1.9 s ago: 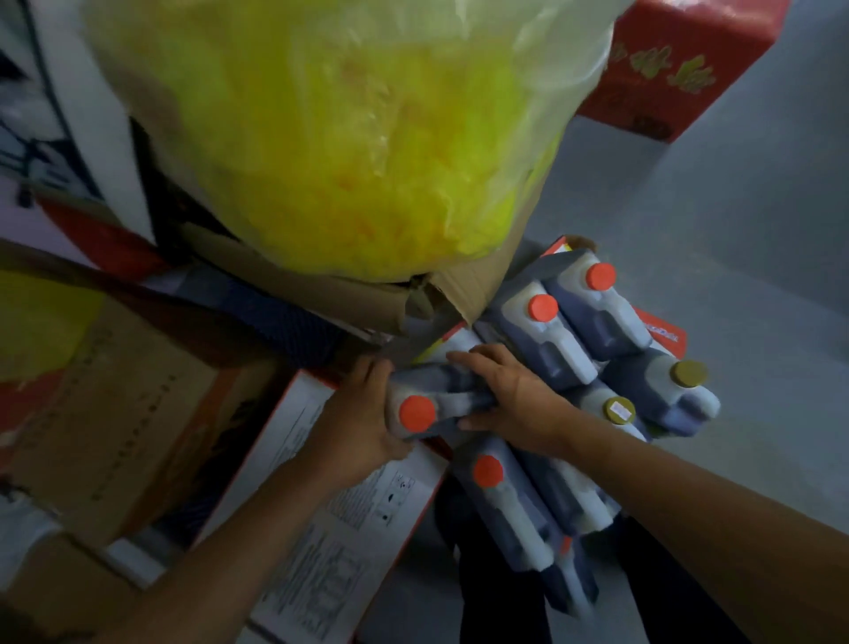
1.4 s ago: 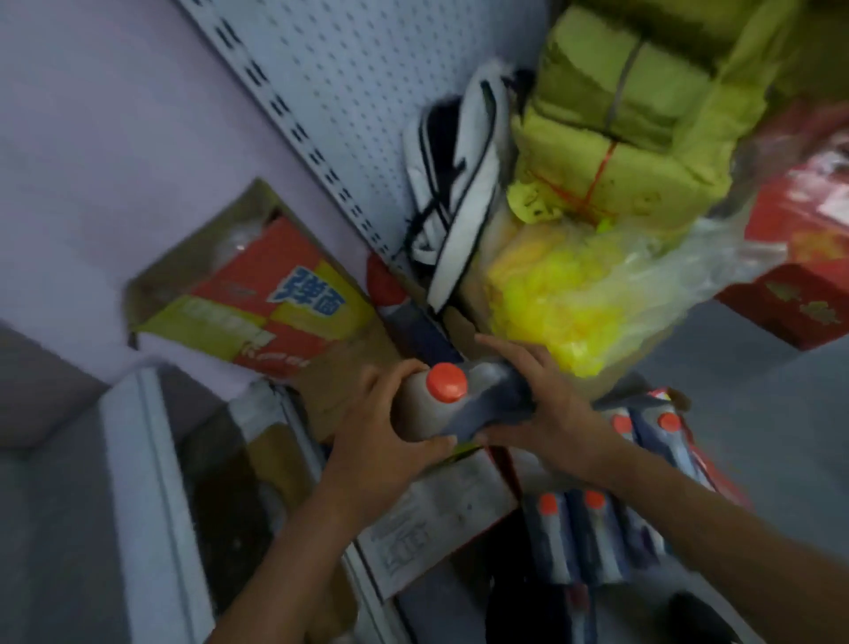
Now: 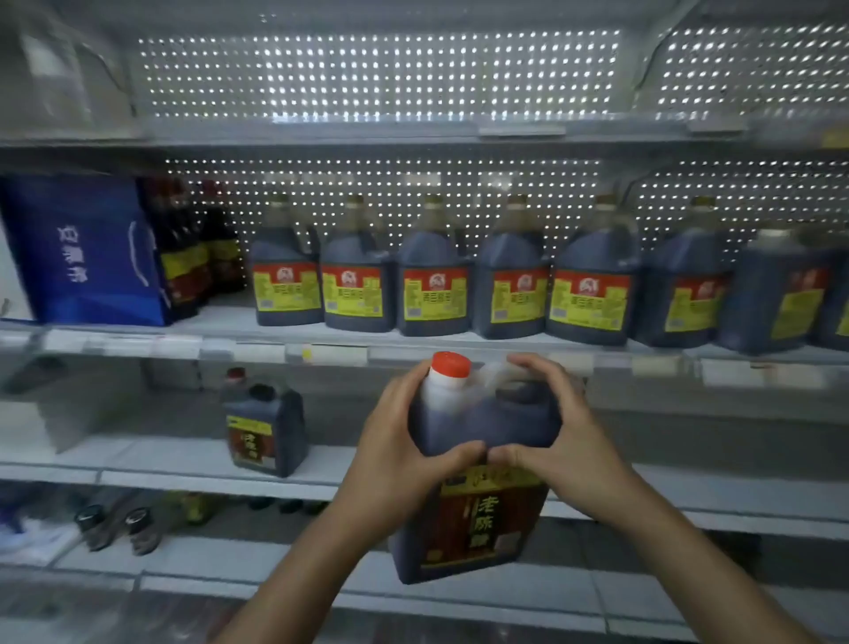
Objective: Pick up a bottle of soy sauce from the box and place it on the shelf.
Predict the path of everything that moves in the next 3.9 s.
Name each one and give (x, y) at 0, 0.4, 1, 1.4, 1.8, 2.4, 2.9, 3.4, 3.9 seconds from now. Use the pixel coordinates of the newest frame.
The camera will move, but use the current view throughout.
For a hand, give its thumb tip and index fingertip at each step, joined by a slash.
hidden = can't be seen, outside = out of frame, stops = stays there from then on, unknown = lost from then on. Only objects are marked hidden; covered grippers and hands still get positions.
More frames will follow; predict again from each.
dark sauce jug with red cap: (475, 475) (274, 483) (339, 403) (332, 407) (322, 409) (321, 418) (311, 412) (351, 448) hidden
left hand: (483, 443)/(448, 360) (312, 471)/(284, 399) (343, 413)/(323, 375) (333, 420)/(312, 395) (324, 417)/(322, 385) (323, 414)/(321, 392) (308, 437)/(317, 404) (556, 626)/(579, 590) outside
right hand: (489, 455)/(507, 362) (330, 478)/(336, 403) (349, 414)/(361, 379) (341, 412)/(356, 397) (343, 413)/(351, 378) (349, 410)/(360, 393) (360, 435)/(368, 405) outside/(617, 638) outside

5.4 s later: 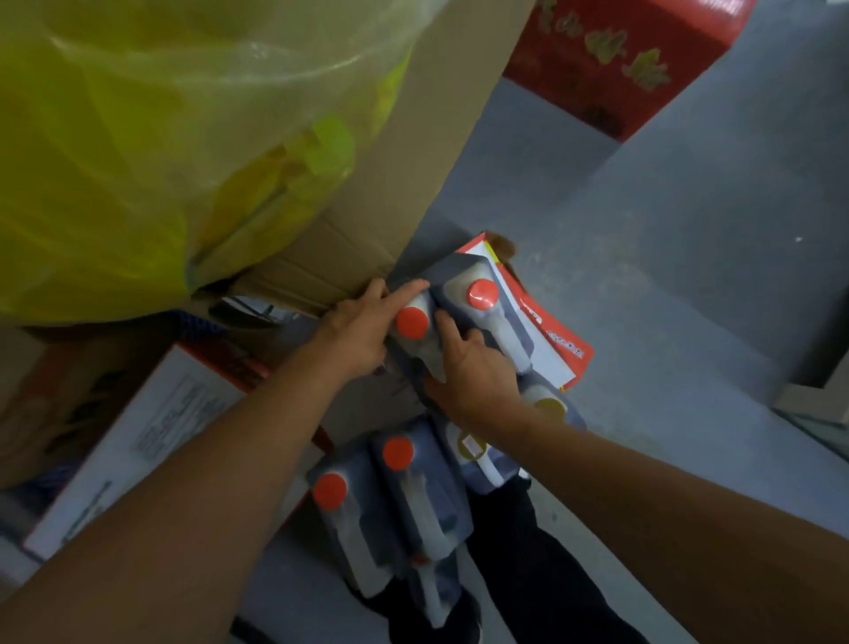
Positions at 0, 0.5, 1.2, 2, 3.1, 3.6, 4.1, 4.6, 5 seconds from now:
dark sauce jug with red cap: (422, 348) (390, 347) hidden hidden hidden hidden hidden hidden hidden
left hand: (375, 343)/(425, 277) (368, 370)/(372, 287) unknown
right hand: (417, 364)/(441, 304) (405, 365)/(396, 304) unknown

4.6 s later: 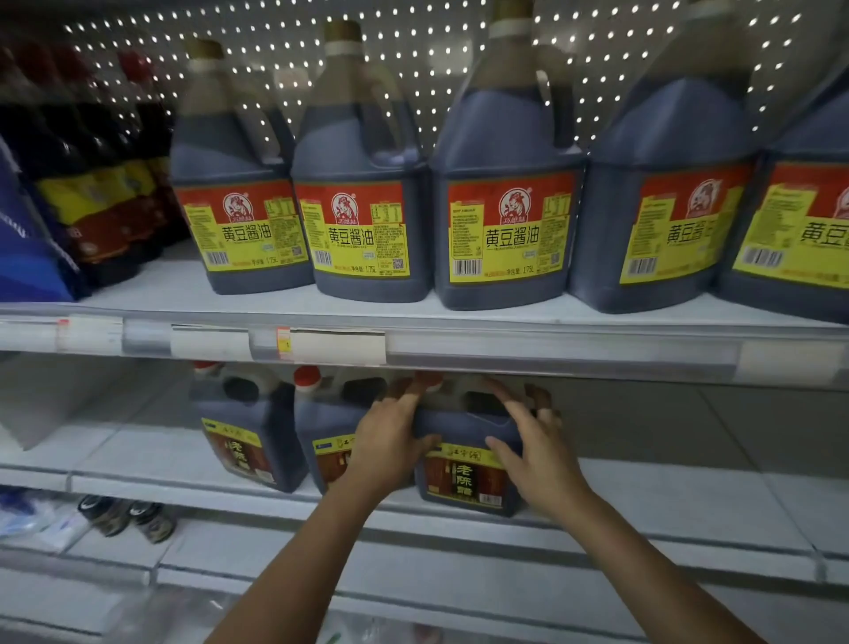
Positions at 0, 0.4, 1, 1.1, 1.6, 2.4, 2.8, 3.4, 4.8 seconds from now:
left hand: (438, 432)/(429, 378) (433, 430)/(430, 394) (457, 496)/(462, 443) (498, 518)/(507, 464) outside unknown
right hand: (489, 433)/(493, 381) (489, 434)/(490, 386) (527, 481)/(524, 437) (567, 513)/(562, 469) outside unknown

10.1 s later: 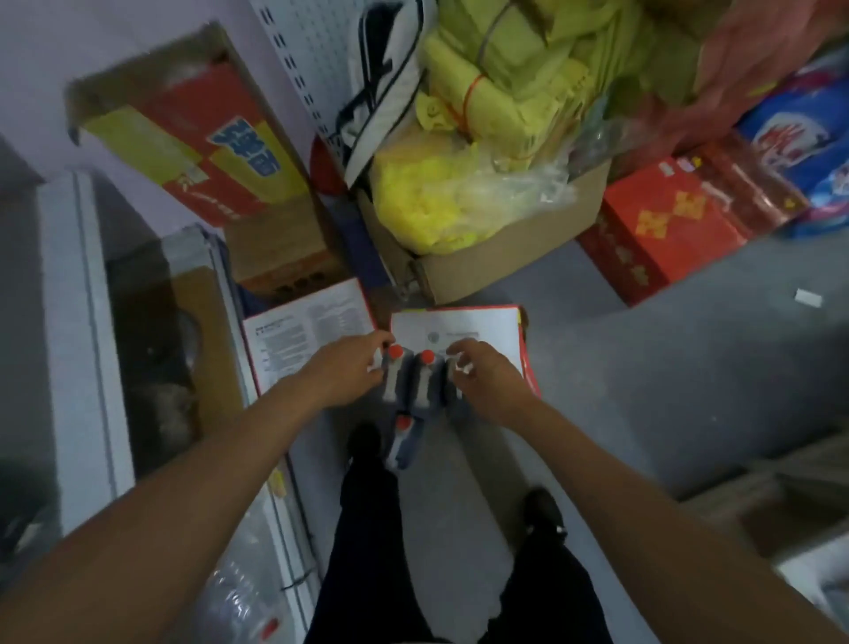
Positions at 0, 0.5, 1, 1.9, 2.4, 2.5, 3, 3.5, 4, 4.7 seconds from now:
dark sauce jug with red cap: (395, 374) (395, 374) (395, 374) (365, 364) (171, 233) (73, 204) hidden hidden hidden hidden
left hand: (388, 366)/(393, 339) (359, 356)/(383, 337) (379, 365)/(418, 348) (344, 374)/(353, 341) (180, 249)/(136, 168) (93, 219)/(21, 116) unknown
right hand: (457, 366)/(448, 353) (379, 398)/(405, 387) (383, 389)/(408, 371) (380, 380)/(382, 351) (192, 231)/(194, 162) (110, 195)/(88, 100) unknown

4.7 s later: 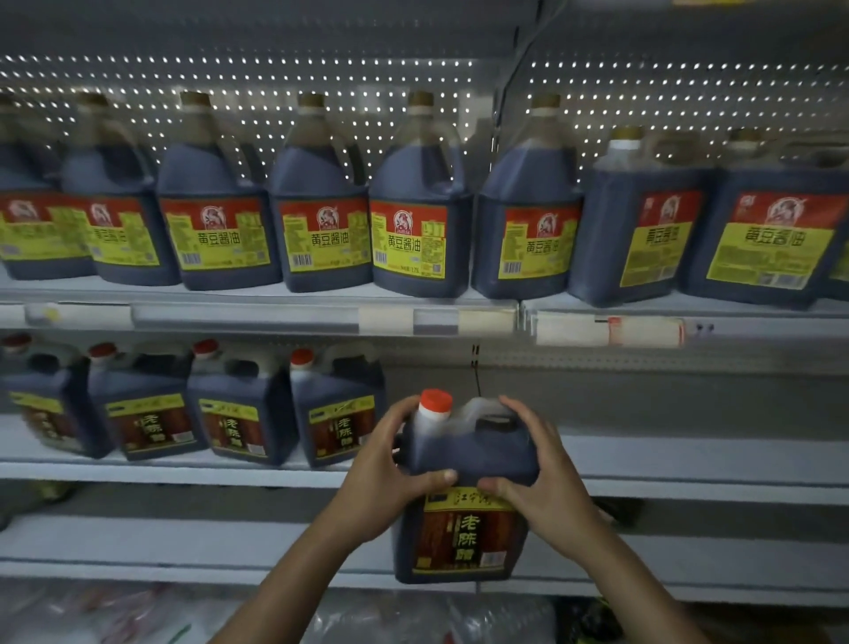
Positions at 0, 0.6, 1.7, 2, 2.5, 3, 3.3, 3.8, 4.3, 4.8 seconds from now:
dark sauce jug with red cap: (463, 491) (436, 400) (439, 404) (437, 404) (433, 402) (435, 419) hidden hidden hidden hidden
left hand: (452, 475)/(431, 401) (423, 408)/(411, 373) (406, 401)/(409, 362) (403, 406)/(404, 365) (419, 413)/(438, 383) (572, 553)/(605, 532) outside outside outside outside
right hand: (479, 480)/(502, 400) (448, 408)/(466, 362) (449, 397)/(450, 357) (451, 395)/(449, 361) (449, 401)/(452, 367) (620, 611)/(633, 569) outside outside outside outside

